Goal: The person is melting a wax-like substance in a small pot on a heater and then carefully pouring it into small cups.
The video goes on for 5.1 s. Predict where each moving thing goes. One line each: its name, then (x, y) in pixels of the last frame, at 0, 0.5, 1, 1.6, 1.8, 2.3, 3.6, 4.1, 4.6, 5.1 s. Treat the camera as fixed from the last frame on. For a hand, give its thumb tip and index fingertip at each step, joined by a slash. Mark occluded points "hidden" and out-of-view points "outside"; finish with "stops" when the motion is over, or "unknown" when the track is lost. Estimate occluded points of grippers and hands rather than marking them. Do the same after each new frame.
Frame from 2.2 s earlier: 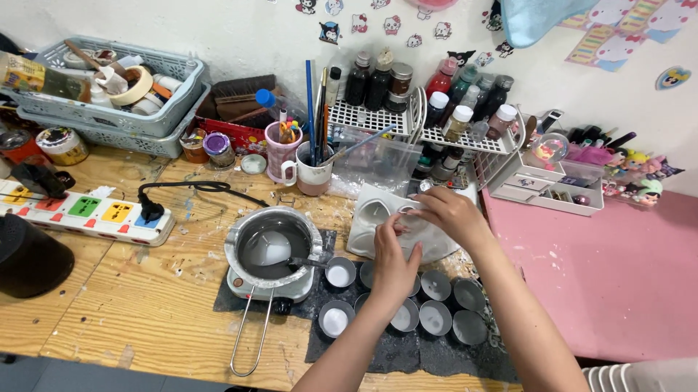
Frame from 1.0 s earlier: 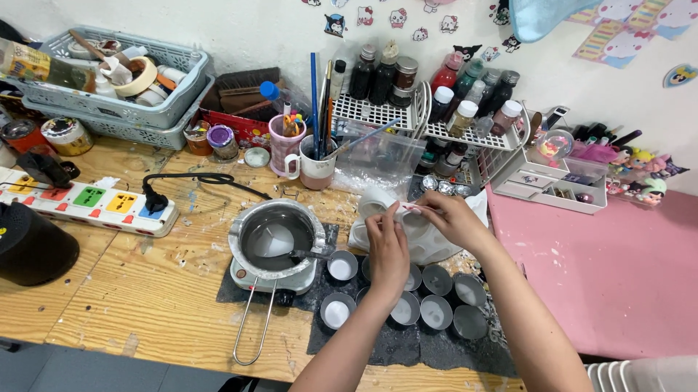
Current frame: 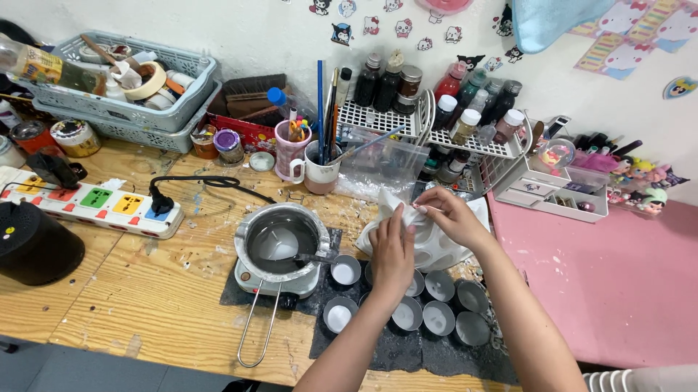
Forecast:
white silicone heart mold: (425, 234) (427, 237) (429, 237) (428, 234) (430, 231) (411, 230) (413, 226) (418, 228) (421, 232) (424, 237)
translucent wax heart: hidden hidden hidden (430, 218) (433, 217) (404, 197) (292, 241) stops
left hand: (412, 228)/(401, 207) (405, 232)/(397, 210) (402, 235)/(401, 210) (425, 245)/(407, 222) (421, 250)/(406, 220) (416, 257)/(391, 222) (420, 265)/(404, 252) (412, 253)/(400, 242) (396, 216)/(374, 196) (396, 217)/(399, 215)
right hand: (423, 208)/(420, 202) (426, 224)/(424, 213) (426, 229)/(423, 230) (425, 231)/(432, 201) (424, 228)/(431, 201) (420, 209)/(415, 197) (380, 207)/(379, 188) (379, 209)/(389, 191) (412, 210)/(411, 200) (428, 212)/(432, 213)

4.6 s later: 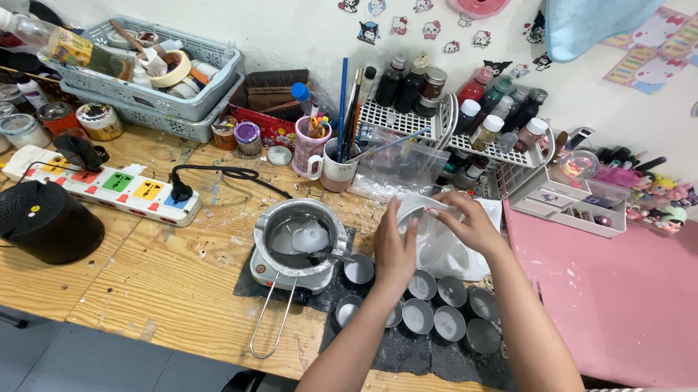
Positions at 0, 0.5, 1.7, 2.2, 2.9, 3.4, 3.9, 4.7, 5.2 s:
white silicone heart mold: (438, 237) (441, 242) (441, 240) (434, 232) (425, 232) (422, 232) stops
translucent wax heart with wick tab: hidden hidden (429, 228) (435, 233) (442, 240) (441, 240) (455, 259) (430, 232) (453, 240)
left hand: (416, 219)/(394, 198) (416, 221)/(419, 219) (413, 220)/(407, 219) (412, 222)/(394, 207) (434, 237)/(439, 246) (432, 235)/(439, 246) (447, 242)/(447, 261) (417, 229)/(419, 242) (436, 235)/(441, 253)
right hand: (431, 214)/(430, 205) (447, 217)/(451, 219) (438, 229)/(434, 203) (453, 226)/(458, 225) (510, 235)/(504, 237) (480, 258)/(500, 260) (469, 273)/(462, 280) (299, 224)/(301, 215) (465, 232)/(482, 219)

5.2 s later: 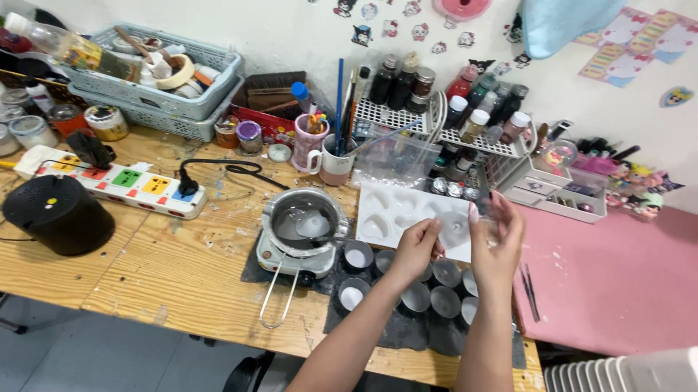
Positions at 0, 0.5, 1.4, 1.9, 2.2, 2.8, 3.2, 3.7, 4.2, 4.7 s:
translucent wax heart with wick tab: (454, 226) (501, 281) (497, 297) (476, 289) (466, 282) (458, 273) (457, 273) (458, 269) (459, 259) (462, 267)
left hand: (437, 223)/(443, 240) (450, 279)/(448, 275) (359, 247)/(380, 235) (472, 279)/(457, 266) (468, 270)/(457, 271) (455, 258)/(451, 267) (454, 259)/(449, 267) (458, 260)/(450, 263) (454, 252)/(446, 260) (456, 259)/(449, 265)
right hand: (466, 215)/(481, 203) (506, 275)/(496, 264) (511, 290)/(492, 281) (479, 282)/(464, 274) (474, 260)/(462, 264) (462, 257)/(467, 260) (461, 264)/(457, 261) (454, 269)/(455, 274) (549, 282)/(539, 288) (537, 314)/(548, 301)

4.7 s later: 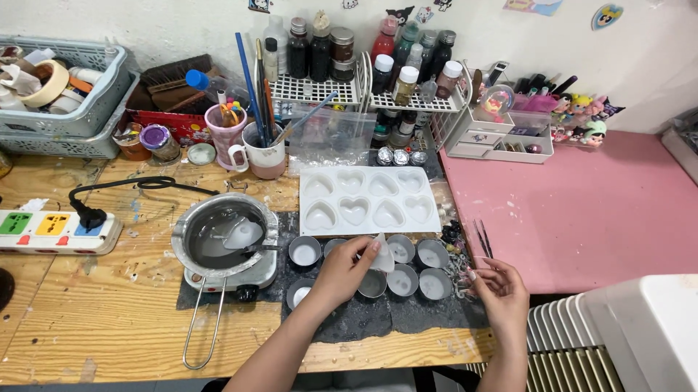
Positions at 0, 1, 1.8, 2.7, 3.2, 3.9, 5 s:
metal spoon: (260, 248) (260, 248) (260, 248) (254, 237) (252, 230) (275, 231) (270, 237)
translucent wax heart with wick tab: (381, 254) (382, 268) (190, 240) (154, 249) stops
left hand: (378, 245)/(376, 251) (385, 263)/(384, 259) outside/(243, 312) (241, 296)/(255, 306) (241, 298)/(255, 307) (243, 297)/(257, 308) (245, 299)/(260, 311)
right hand: (476, 277)/(485, 261) (407, 268)/(409, 267) (218, 220)/(221, 211) (248, 237)/(240, 234) (246, 236)/(247, 226) (284, 215)/(276, 220) (292, 217)/(280, 223)

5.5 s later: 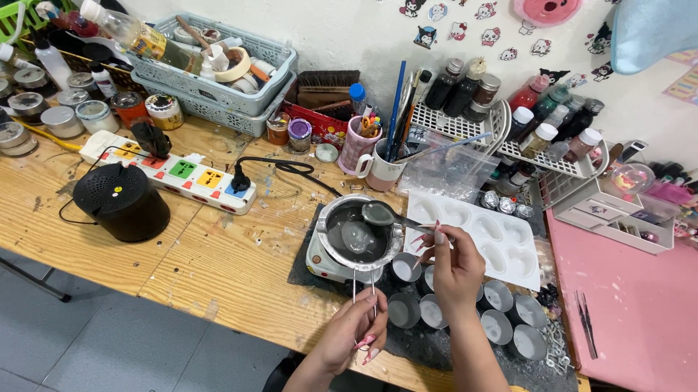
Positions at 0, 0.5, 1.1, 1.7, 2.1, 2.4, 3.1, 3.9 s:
metal spoon: (399, 220) (388, 244) (396, 231) (383, 237) (373, 237) (384, 242) (388, 235) (380, 234)
right hand: (440, 237)/(435, 229) (419, 242)/(413, 237) (447, 232)/(427, 230) (407, 255)/(405, 249) (395, 252)/(390, 243) (409, 253)/(405, 247) (409, 249)/(404, 241) (408, 247)/(403, 244)

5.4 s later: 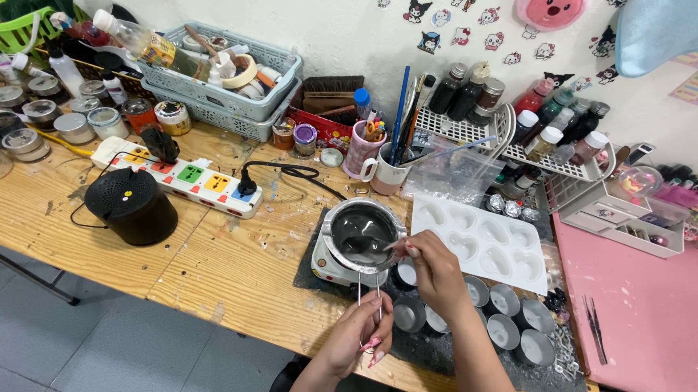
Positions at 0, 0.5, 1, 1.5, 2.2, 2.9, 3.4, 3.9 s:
metal spoon: (376, 246) (387, 236) (369, 227) (355, 225) (384, 234) (390, 236) (384, 231) (375, 224)
left hand: (374, 295)/(387, 311) (385, 293)/(398, 303) (384, 296)/(396, 307) (378, 297)/(392, 306) (403, 296)/(417, 305) (397, 302)/(411, 312) (406, 299)/(424, 313) (394, 301)/(407, 313)
right hand: (408, 246)/(399, 246) (391, 213)/(399, 213) (365, 182)/(373, 187) (360, 210)/(360, 204) (390, 188)/(399, 195) (373, 188)/(381, 198) (387, 183)/(397, 191) (372, 181)/(381, 183)

